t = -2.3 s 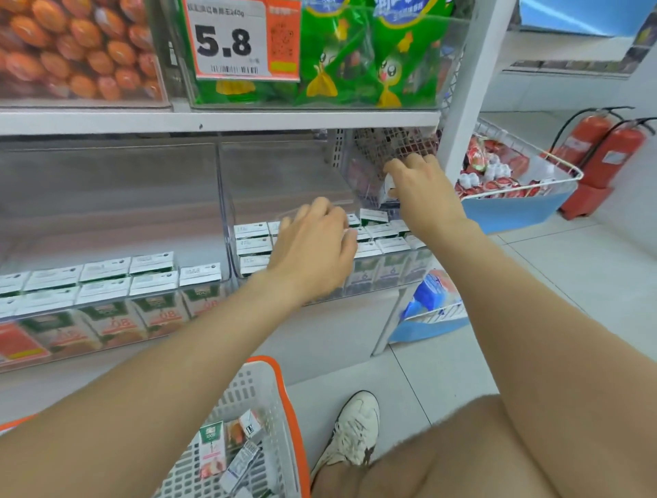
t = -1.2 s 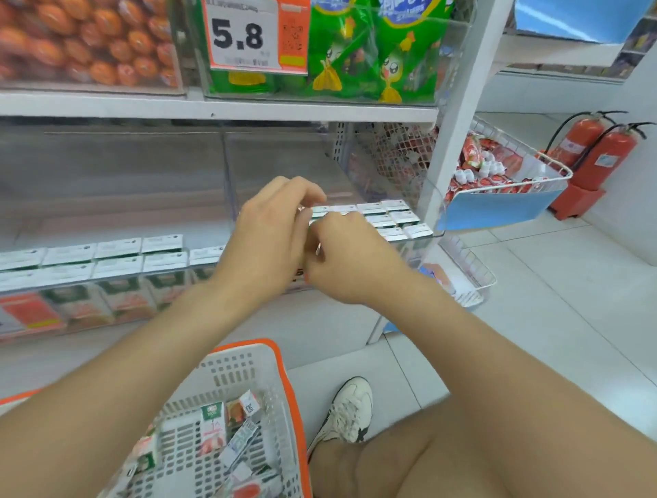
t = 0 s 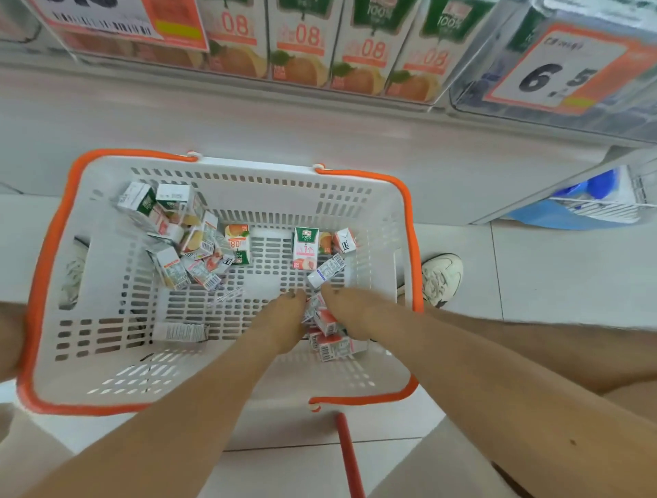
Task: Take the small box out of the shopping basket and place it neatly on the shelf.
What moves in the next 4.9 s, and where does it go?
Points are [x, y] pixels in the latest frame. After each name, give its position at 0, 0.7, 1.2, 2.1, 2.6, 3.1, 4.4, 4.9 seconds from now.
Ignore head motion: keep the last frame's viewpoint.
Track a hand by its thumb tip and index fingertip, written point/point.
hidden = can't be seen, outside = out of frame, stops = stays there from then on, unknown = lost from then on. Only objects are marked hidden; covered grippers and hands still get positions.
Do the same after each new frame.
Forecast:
pink peach juice carton: [312, 309] [277, 291] [175, 138] hidden hidden hidden outside hidden
pink peach juice carton: [326, 320] [324, 263] [308, 95] hidden outside hidden hidden outside
left hand: [304, 326]/[301, 304] [266, 309]/[267, 287] [246, 135]/[262, 91] unknown
right hand: [347, 319]/[329, 288] [320, 281]/[318, 248] [249, 138]/[308, 80] unknown

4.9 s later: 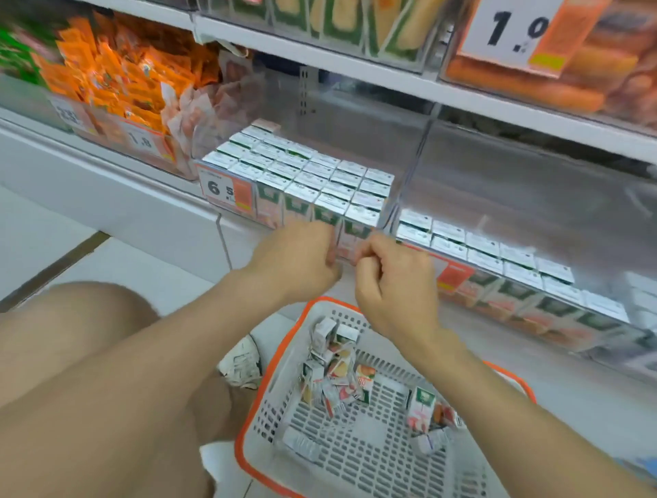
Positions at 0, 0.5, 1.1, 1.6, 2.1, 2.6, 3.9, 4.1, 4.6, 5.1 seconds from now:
pink peach juice carton: [421, 409] [421, 409] [420, 411] [418, 427] [412, 436] [389, 421] outside [640, 272] [634, 269] [557, 227]
purple grape juice carton: [432, 442] [432, 442] [432, 442] [432, 442] [437, 446] [425, 432] outside outside outside outside
left hand: [337, 265]/[329, 261] [352, 376]/[358, 372] [336, 393]/[354, 382] [398, 423]/[404, 400] [404, 432]/[406, 415] [393, 416]/[389, 401] outside [647, 258]/[649, 247] [616, 267]/[623, 238] [538, 224]/[568, 199]
right hand: [373, 257]/[357, 264] [436, 394]/[423, 394] [412, 433]/[420, 388] [441, 431]/[431, 413] [433, 454]/[431, 428] [425, 448]/[425, 414] outside outside outside [578, 211]/[560, 195]

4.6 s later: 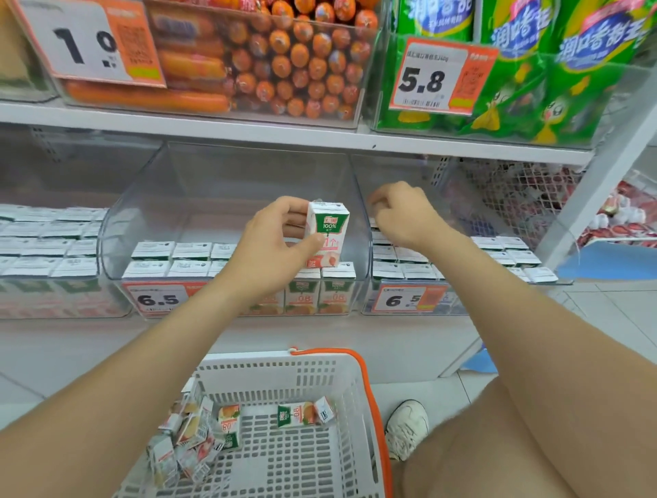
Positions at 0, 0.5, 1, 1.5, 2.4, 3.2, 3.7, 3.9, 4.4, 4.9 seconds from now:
pink peach juice carton: [326, 234] [211, 225] outside outside outside stops
purple grape juice carton: outside outside outside outside outside outside outside outside [191, 475] [172, 394]
orange juice carton: [229, 426] [229, 426] [229, 426] [229, 426] [229, 426] [229, 426] [235, 437] [236, 437] [237, 436] [206, 364]
left hand: [320, 236]/[316, 210] [200, 226]/[217, 195] outside outside [90, 421]/[110, 411] outside outside outside/[185, 487] [190, 472]/[198, 440] [178, 396]/[174, 377]
right hand: [388, 209]/[373, 206] [214, 206]/[218, 192] outside outside/[0, 197] [118, 400]/[121, 409] [241, 447]/[238, 425] [242, 444]/[231, 420] [257, 462]/[252, 441] [215, 440]/[228, 421] [211, 373]/[192, 345]

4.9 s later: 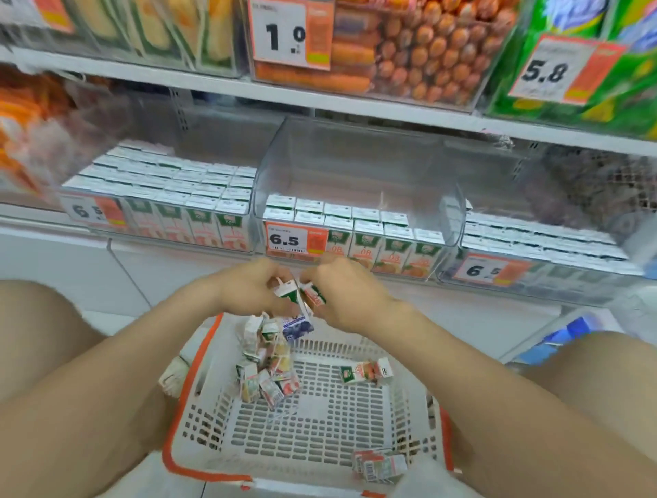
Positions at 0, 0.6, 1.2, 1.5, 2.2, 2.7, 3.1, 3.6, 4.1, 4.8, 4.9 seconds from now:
purple grape juice carton: [294, 310] [358, 224] [380, 222] [387, 231] [521, 181] [480, 205] [482, 208] stops
orange juice carton: [313, 296] [389, 194] [419, 215] [417, 220] hidden hidden [422, 224] stops
pink peach juice carton: [370, 461] [370, 461] [370, 461] [370, 461] [370, 461] [370, 461] [370, 461] [370, 461] [368, 462] [347, 402] [345, 403]
left hand: [298, 312]/[293, 300] [353, 221]/[351, 205] [376, 217]/[375, 194] [386, 222]/[374, 202] [455, 244]/[472, 215] [457, 254]/[471, 230] [432, 261]/[440, 258] [365, 372]/[370, 379] [322, 415]/[320, 412] [275, 388]/[298, 377] [280, 385]/[297, 373]
right hand: [320, 301]/[306, 278] [394, 190]/[398, 170] [430, 215]/[433, 208] [439, 220]/[431, 219] [525, 194]/[529, 169] [487, 204]/[481, 198] [499, 199]/[485, 191] [414, 391]/[424, 401] [401, 465]/[375, 445] [351, 394]/[352, 383] [349, 392]/[352, 381]

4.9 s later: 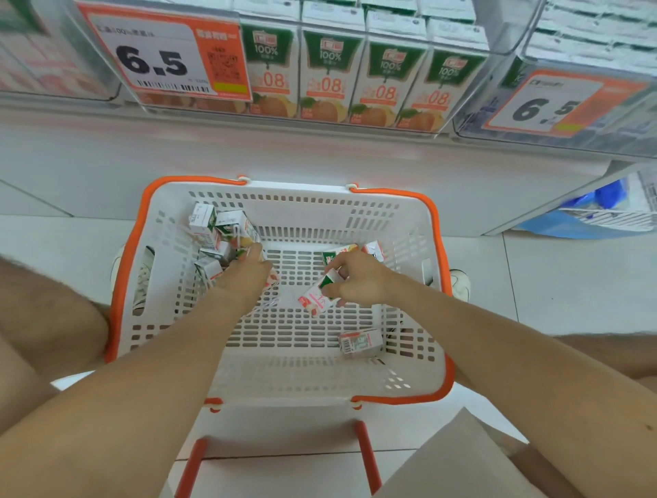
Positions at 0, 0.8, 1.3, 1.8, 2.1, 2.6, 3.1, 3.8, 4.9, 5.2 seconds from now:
pink peach juice carton: [321, 293] [340, 241] [145, 101] outside outside outside outside stops
orange juice carton: [246, 249] [279, 200] [100, 76] outside outside outside outside outside outside outside
pink peach juice carton: [270, 283] [270, 283] [270, 283] [270, 283] [270, 283] [270, 283] [270, 283] [270, 283] [263, 299] [270, 297]
left hand: [241, 285]/[261, 268] [270, 216]/[261, 208] [96, 35]/[122, 22] outside outside outside outside outside [254, 286]/[257, 276] [257, 292]/[262, 264]
right hand: [323, 290]/[327, 275] [342, 195]/[331, 203] outside/[165, 21] outside outside outside outside outside [355, 250]/[348, 245] [372, 260]/[354, 242]

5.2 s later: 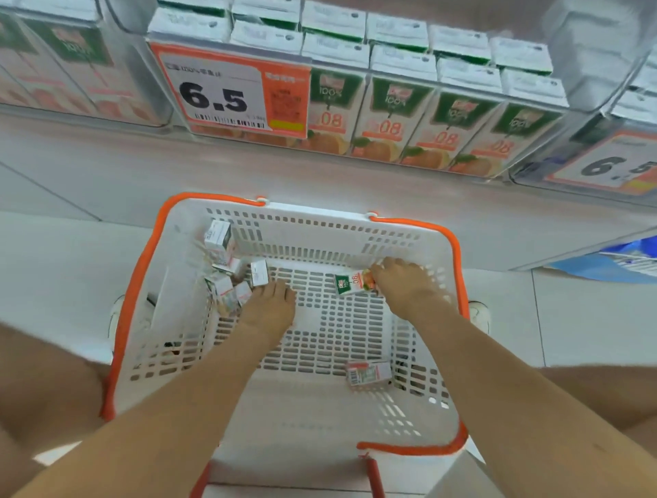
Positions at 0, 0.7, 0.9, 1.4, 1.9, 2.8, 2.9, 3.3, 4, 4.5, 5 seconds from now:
pink peach juice carton: [287, 320] [305, 318] [304, 282] [245, 239] outside outside outside outside outside outside outside
pink peach juice carton: hidden [333, 281] [336, 252] [305, 233] outside outside outside outside stops
left hand: [277, 313]/[283, 284] [305, 324]/[302, 306] [307, 283]/[305, 262] [254, 235]/[261, 213] outside outside outside outside outside [190, 251]/[210, 248] [224, 240]/[213, 220]
right hand: [398, 291]/[380, 269] [356, 278]/[359, 274] [358, 250]/[345, 249] [302, 213]/[303, 220] outside outside outside outside outside [264, 244]/[254, 251] [280, 289]/[247, 273]

